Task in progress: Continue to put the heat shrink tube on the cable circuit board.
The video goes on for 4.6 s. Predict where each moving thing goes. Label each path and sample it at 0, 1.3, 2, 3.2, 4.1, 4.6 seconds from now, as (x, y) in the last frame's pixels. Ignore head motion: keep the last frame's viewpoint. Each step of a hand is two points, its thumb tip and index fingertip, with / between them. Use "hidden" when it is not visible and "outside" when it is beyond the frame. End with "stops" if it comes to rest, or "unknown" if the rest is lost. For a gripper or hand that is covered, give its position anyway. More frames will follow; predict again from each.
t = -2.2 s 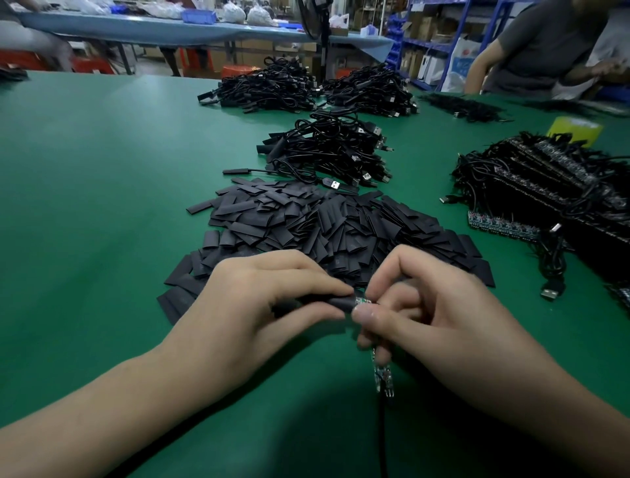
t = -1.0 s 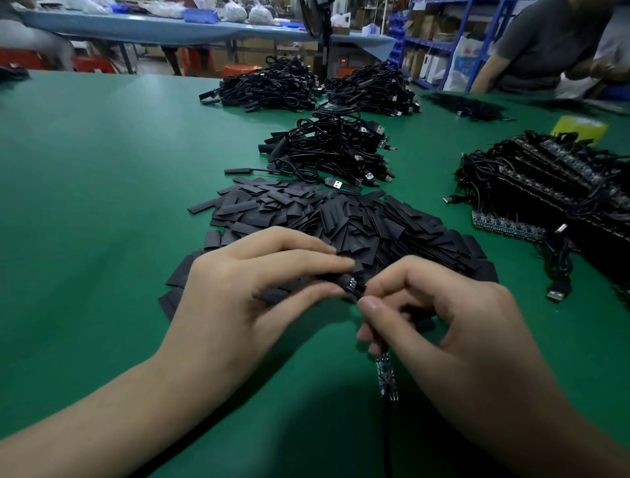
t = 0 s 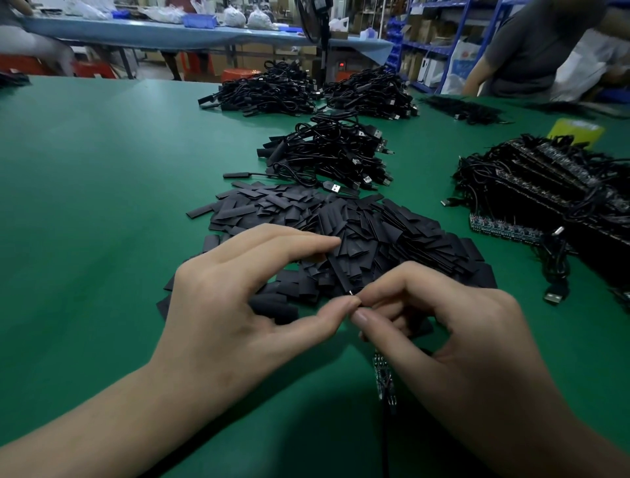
black USB cable with circuit board: (354, 296) (284, 149) hidden hidden hidden hidden
black heat shrink tube: (341, 270) (242, 151) (254, 163) stops
black USB cable with circuit board: (385, 404) (367, 373) (376, 273) (401, 280) (382, 297) (388, 302)
black heat shrink tube: hidden hidden hidden (351, 289) (326, 279) (332, 294)
left hand: (349, 292)/(330, 245) (412, 394)/(395, 347) (319, 277)/(315, 263) (360, 309)/(357, 276) (335, 293)/(332, 267) (343, 310)/(345, 280)
right hand: (351, 317)/(356, 310) (300, 138)/(304, 144) (369, 271)/(358, 310) (368, 285)/(370, 312) (376, 291)/(388, 343) (378, 289)/(406, 336)

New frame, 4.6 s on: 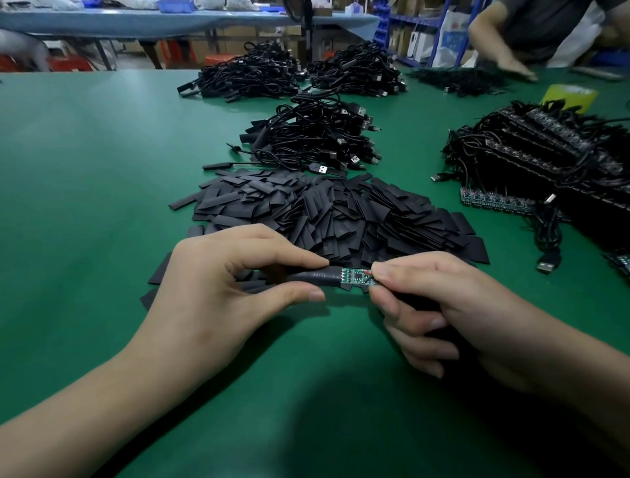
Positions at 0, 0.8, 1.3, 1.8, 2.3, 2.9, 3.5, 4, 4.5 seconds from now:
black USB cable with circuit board: (368, 279) (357, 297) (355, 282) (350, 276) (349, 280) (349, 288) (346, 281) (343, 294) (341, 291)
black heat shrink tube: (315, 276) (316, 284) (312, 279) (309, 273) (314, 280) (317, 286) (323, 257) (320, 250) (321, 249)
left hand: (327, 291)/(329, 260) (328, 298)/(329, 270) (326, 292)/(333, 267) (328, 285)/(332, 263) (332, 289)/(336, 267) (336, 299)/(340, 276) (333, 274)/(322, 219) (343, 283)/(320, 211) (332, 273)/(310, 210)
right hand: (363, 268)/(393, 313) (355, 291)/(391, 342) (356, 287)/(354, 290) (357, 282)/(362, 284) (355, 286)/(358, 289) (352, 291)/(356, 292) (350, 292)/(356, 303) (348, 297)/(335, 296) (346, 297)/(333, 290)

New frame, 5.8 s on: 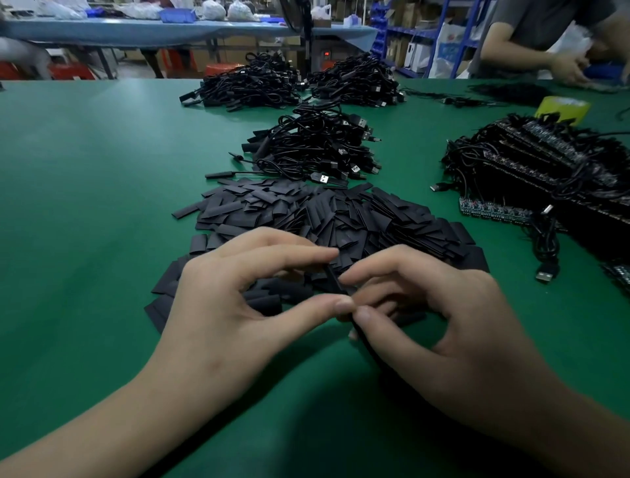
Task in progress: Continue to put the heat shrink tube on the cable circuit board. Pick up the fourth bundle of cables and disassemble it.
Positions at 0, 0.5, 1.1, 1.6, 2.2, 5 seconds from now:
black USB cable with circuit board: (360, 333) (359, 342) (353, 348) (357, 347) (342, 322) hidden
black heat shrink tube: (337, 283) (339, 289) (329, 293) (339, 291) (292, 253) hidden
left hand: (347, 299)/(336, 251) (345, 307)/(351, 265) (337, 302)/(345, 272) (352, 317)/(348, 258) (316, 273)/(302, 208) unknown
right hand: (355, 307)/(347, 286) (362, 298)/(351, 286) (345, 321)/(337, 296) (352, 315)/(343, 293) (334, 346)/(349, 336) unknown

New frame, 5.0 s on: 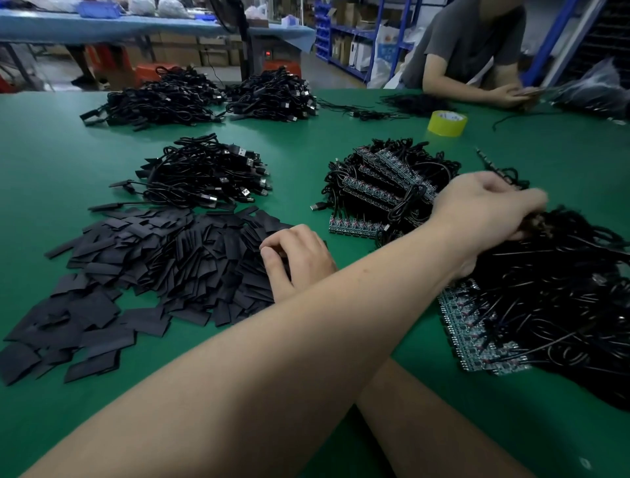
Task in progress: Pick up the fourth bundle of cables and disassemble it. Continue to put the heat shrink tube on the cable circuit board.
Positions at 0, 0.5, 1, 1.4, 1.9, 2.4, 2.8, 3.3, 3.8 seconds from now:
bundle of black cables on a circuit board strip: hidden hidden outside (157, 445) (133, 433) (120, 426) (109, 438) stops
black USB cable with circuit board: hidden hidden hidden hidden hidden (113, 418) (78, 389) (218, 267) (200, 302)

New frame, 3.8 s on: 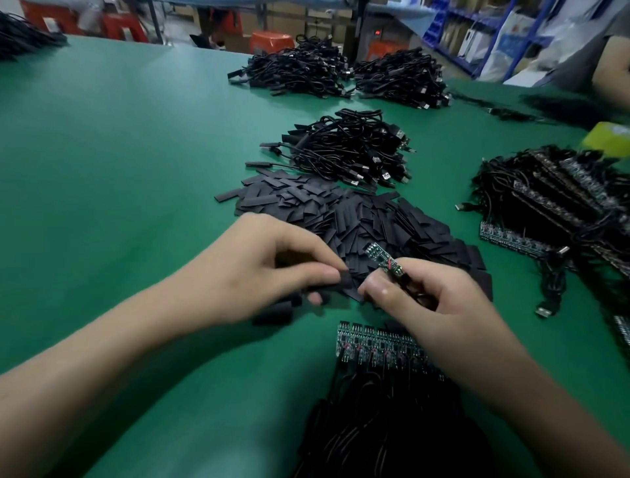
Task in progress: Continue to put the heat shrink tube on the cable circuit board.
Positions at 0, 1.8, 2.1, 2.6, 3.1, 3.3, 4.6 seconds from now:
black USB cable with circuit board: (411, 286) (390, 309) (388, 305) (395, 318) (419, 312) (423, 314) (425, 312)
black heat shrink tube: (333, 282) (347, 303) (350, 298) (359, 299) (358, 293) (360, 292) (365, 266)
left hand: (336, 274)/(342, 274) (360, 324)/(362, 296) (367, 313)/(364, 290) (373, 311)/(373, 291) (368, 301)/(369, 280) (367, 299)/(368, 280) (369, 289)/(360, 229)
right hand: (371, 280)/(370, 301) (383, 286)/(391, 332) (389, 291)/(386, 325) (385, 291)/(378, 313) (379, 302)/(391, 300) (383, 300)/(391, 288) (381, 293)/(387, 298)

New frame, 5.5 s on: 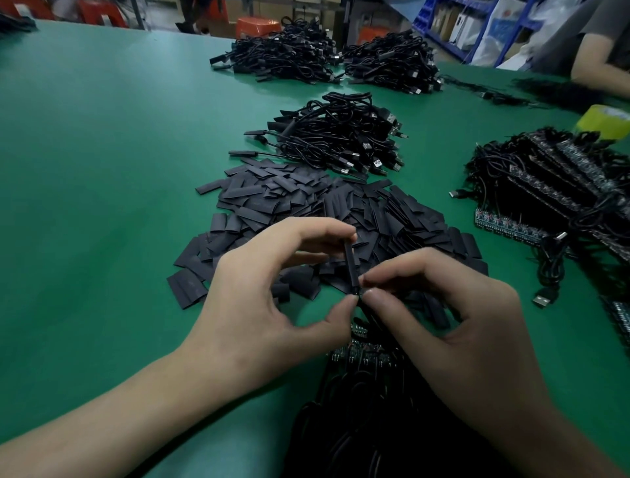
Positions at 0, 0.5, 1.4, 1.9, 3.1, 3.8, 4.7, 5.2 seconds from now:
bundle of black cables on a circuit board strip: (369, 406) (369, 406) (369, 406) (369, 406) (369, 406) (371, 402) (382, 400) (382, 423)
black USB cable with circuit board: (394, 310) (395, 309) (390, 322) (389, 326) (343, 62) (305, 127) stops
black heat shrink tube: (351, 266) (352, 270) (341, 278) (345, 276) (307, 61) (267, 112) stops
black USB cable with circuit board: hidden hidden hidden hidden hidden hidden (314, 379) (304, 361)
left hand: (345, 300)/(347, 234) (372, 283)/(360, 235) (336, 293)/(353, 258) (374, 300)/(360, 245) (380, 319)/(352, 284) (361, 322)/(355, 297) (354, 309)/(354, 309) (358, 252)/(341, 259)
right hand: (371, 292)/(371, 286) (374, 311)/(372, 300) (348, 312)/(342, 298) (348, 317)/(352, 302) (318, 71)/(337, 64) (348, 292)/(347, 297) (359, 310)/(359, 322) (332, 291)/(318, 286)

